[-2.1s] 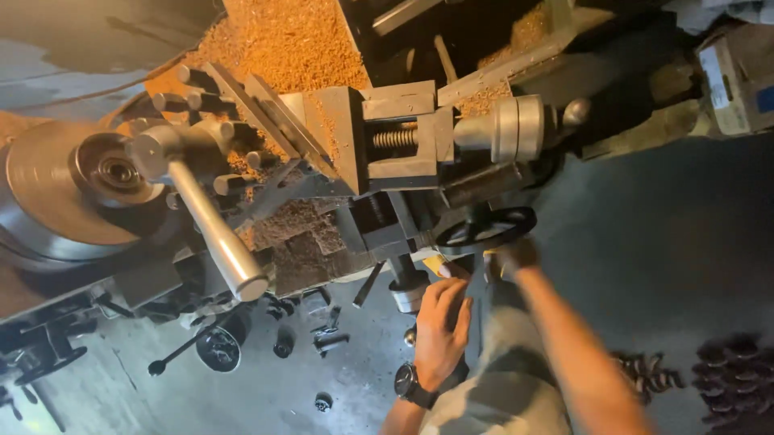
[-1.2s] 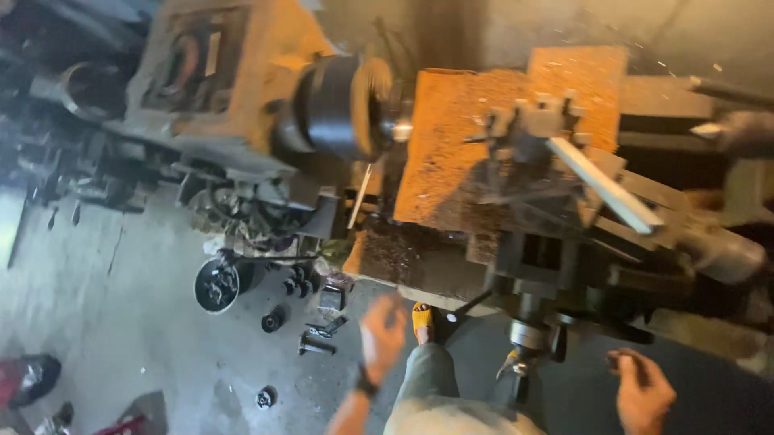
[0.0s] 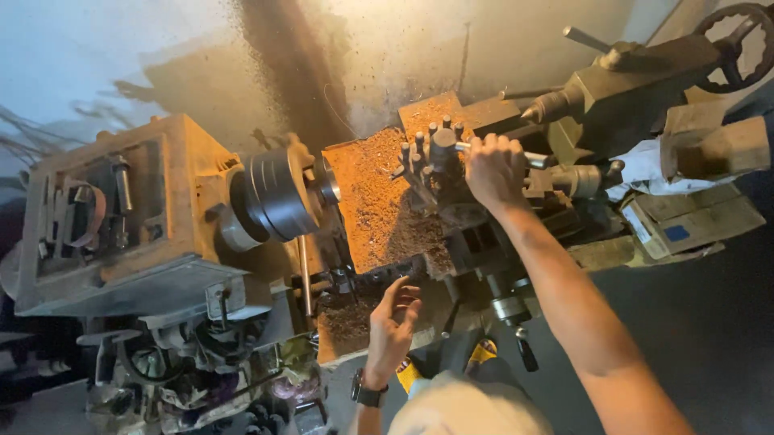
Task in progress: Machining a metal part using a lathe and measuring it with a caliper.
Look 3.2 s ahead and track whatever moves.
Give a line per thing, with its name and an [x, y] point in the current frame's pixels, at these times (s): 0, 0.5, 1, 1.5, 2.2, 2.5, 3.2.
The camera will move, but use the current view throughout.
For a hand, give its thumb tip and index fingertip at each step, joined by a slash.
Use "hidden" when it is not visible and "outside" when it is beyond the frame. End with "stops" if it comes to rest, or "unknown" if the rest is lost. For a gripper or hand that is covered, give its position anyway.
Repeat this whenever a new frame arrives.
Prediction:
lathe tool post with long steel handle: [444, 145] [421, 128] [421, 119] [452, 120] [505, 149] stops
round lathe chuck: [281, 193] [281, 193] [281, 193] [281, 193] [295, 169] [296, 166] [292, 159]
left hand: [420, 308]/[410, 278] [477, 276]/[467, 255] [487, 265]/[475, 243] [401, 242]/[399, 227] [315, 155]/[303, 138] [316, 155]/[302, 139] [308, 148]/[292, 133]
right hand: [469, 142]/[481, 148] [445, 124]/[457, 127] [441, 122]/[454, 105] [476, 124]/[486, 118] [455, 125]/[453, 125] [417, 156]/[427, 145] [399, 104]/[401, 109]

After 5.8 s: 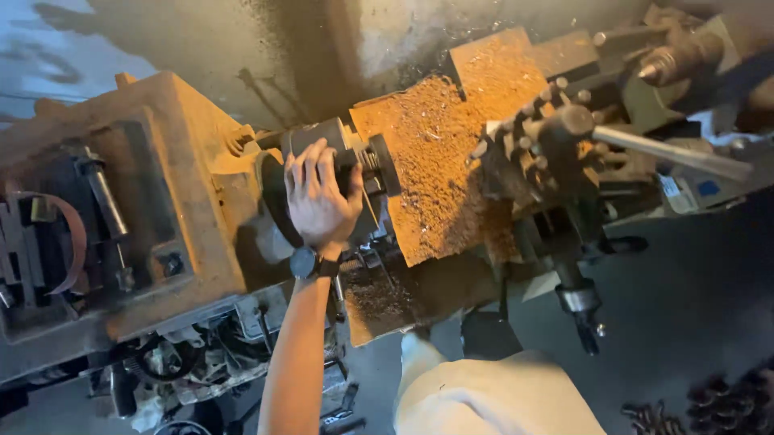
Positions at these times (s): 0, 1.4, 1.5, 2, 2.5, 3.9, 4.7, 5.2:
curved reddish sandpaper strip: [76, 239] [76, 239] [76, 239] [76, 239] [76, 239] [76, 239] [483, 174] [487, 212]
round lathe chuck: [324, 175] [441, 58] stops
left hand: [362, 161]/[335, 148] [480, 180]/[479, 175] [480, 183]/[478, 180] outside outside [262, 138]/[248, 123] [506, 233]/[506, 214] [521, 215]/[500, 194]
right hand: [600, 78]/[593, 51] [637, 241]/[634, 231] [620, 235]/[614, 225] [576, 253]/[570, 239] [538, 286]/[532, 278] [533, 206]/[529, 216] [521, 185]/[518, 155] [518, 205]/[510, 190]

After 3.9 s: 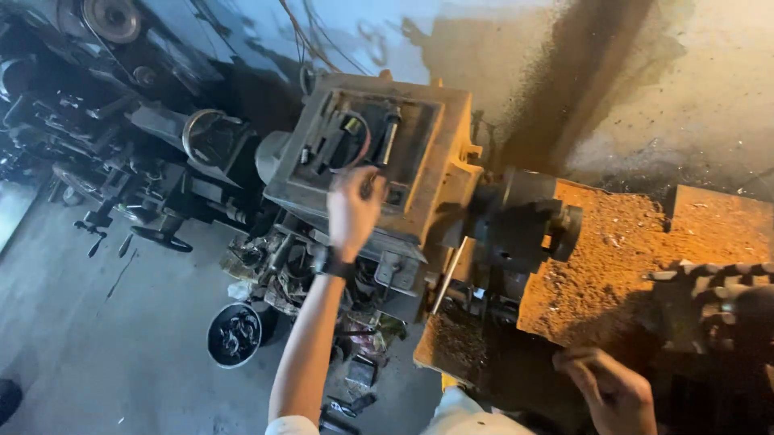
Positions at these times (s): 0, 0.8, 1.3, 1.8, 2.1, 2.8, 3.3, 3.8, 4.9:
curved reddish sandpaper strip: [362, 141] [573, 312] [547, 352] [533, 316] [525, 299] [511, 266] [509, 263] [508, 265] [443, 374]
left hand: [384, 189]/[381, 175] [530, 377]/[539, 361] [553, 372]/[544, 340] [448, 316]/[443, 305] [358, 304]/[349, 313] [533, 351]/[533, 342] [557, 360]/[554, 344] [555, 359]/[552, 345] [380, 311]/[375, 294]
right hand: [572, 371]/[564, 377] [568, 345]/[584, 317] [562, 359]/[563, 341] [536, 327]/[535, 315] [539, 313]/[537, 309] [520, 263]/[518, 254] [512, 268]/[512, 251] [510, 268]/[505, 259] [463, 340]/[460, 331]

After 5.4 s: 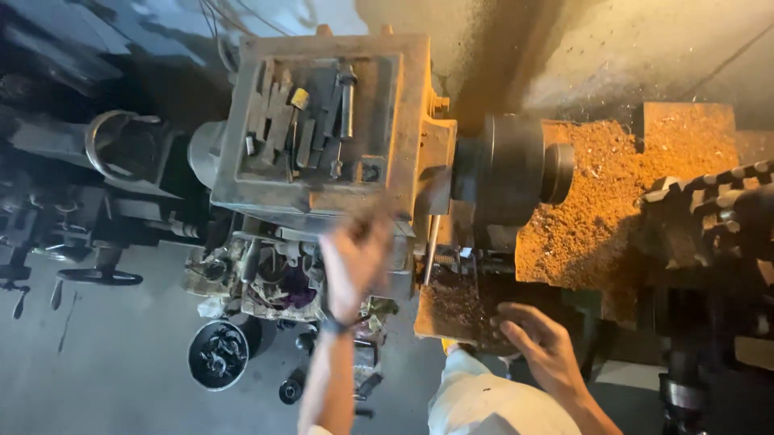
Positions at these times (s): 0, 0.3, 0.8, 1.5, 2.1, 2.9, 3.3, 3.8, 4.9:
curved reddish sandpaper strip: [405, 199] [335, 125] hidden hidden hidden hidden hidden hidden hidden
T-handle chuck key: hidden hidden hidden [422, 325] [472, 347] [634, 239] [652, 345] stops
round lathe chuck: [510, 169] [510, 169] [510, 169] [510, 169] [510, 169] [579, 294] [682, 246] stops
left hand: [390, 220]/[385, 203] [320, 86]/[306, 89] [530, 301]/[535, 298] [429, 363]/[419, 357] [483, 356]/[498, 338] [615, 250]/[641, 207] outside outside outside
right hand: [506, 330]/[501, 308] [510, 351]/[503, 334] [560, 355]/[557, 346] [531, 367]/[527, 368] outside/[582, 434] outside outside outside outside

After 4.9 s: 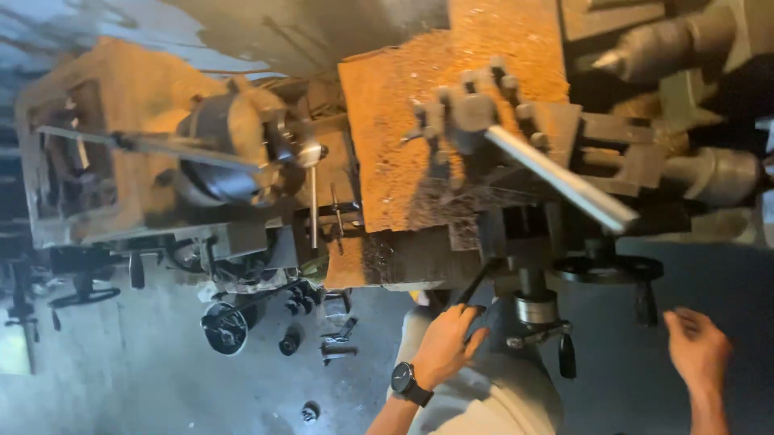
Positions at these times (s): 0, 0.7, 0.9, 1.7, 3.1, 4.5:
round steel pulley workpiece: [296, 139] [296, 139] [296, 139] [296, 139] [354, 155] [224, 306]
T-handle chuck key: [135, 143] [207, 123] [211, 123] [215, 149] [210, 135] [178, 15]
left hand: [483, 334]/[481, 313] [224, 134]/[180, 98] [215, 143]/[182, 125] [214, 152]/[201, 138] [244, 153]/[200, 121] [272, 305]/[250, 274]
right hand: [666, 321]/[674, 313] [406, 295]/[404, 289] [394, 272]/[393, 265] [327, 52]/[340, 24] [357, 152]/[387, 128] [309, 276]/[302, 255]

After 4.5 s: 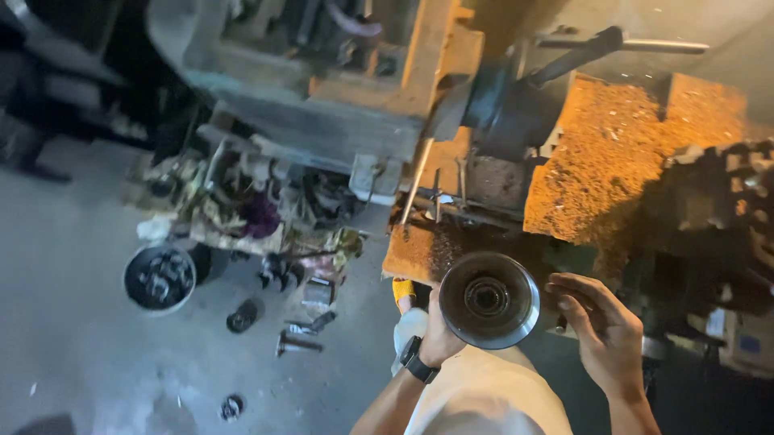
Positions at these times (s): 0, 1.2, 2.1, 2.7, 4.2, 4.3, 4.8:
round steel pulley workpiece: [489, 300] outside [328, 383] [203, 408] outside outside outside
left hand: [485, 311]/[477, 274] outside outside/[285, 402] outside/[183, 421] outside outside outside
right hand: [563, 303]/[558, 280] [437, 380]/[422, 371] [366, 354]/[356, 355] [210, 391]/[207, 388] outside outside outside

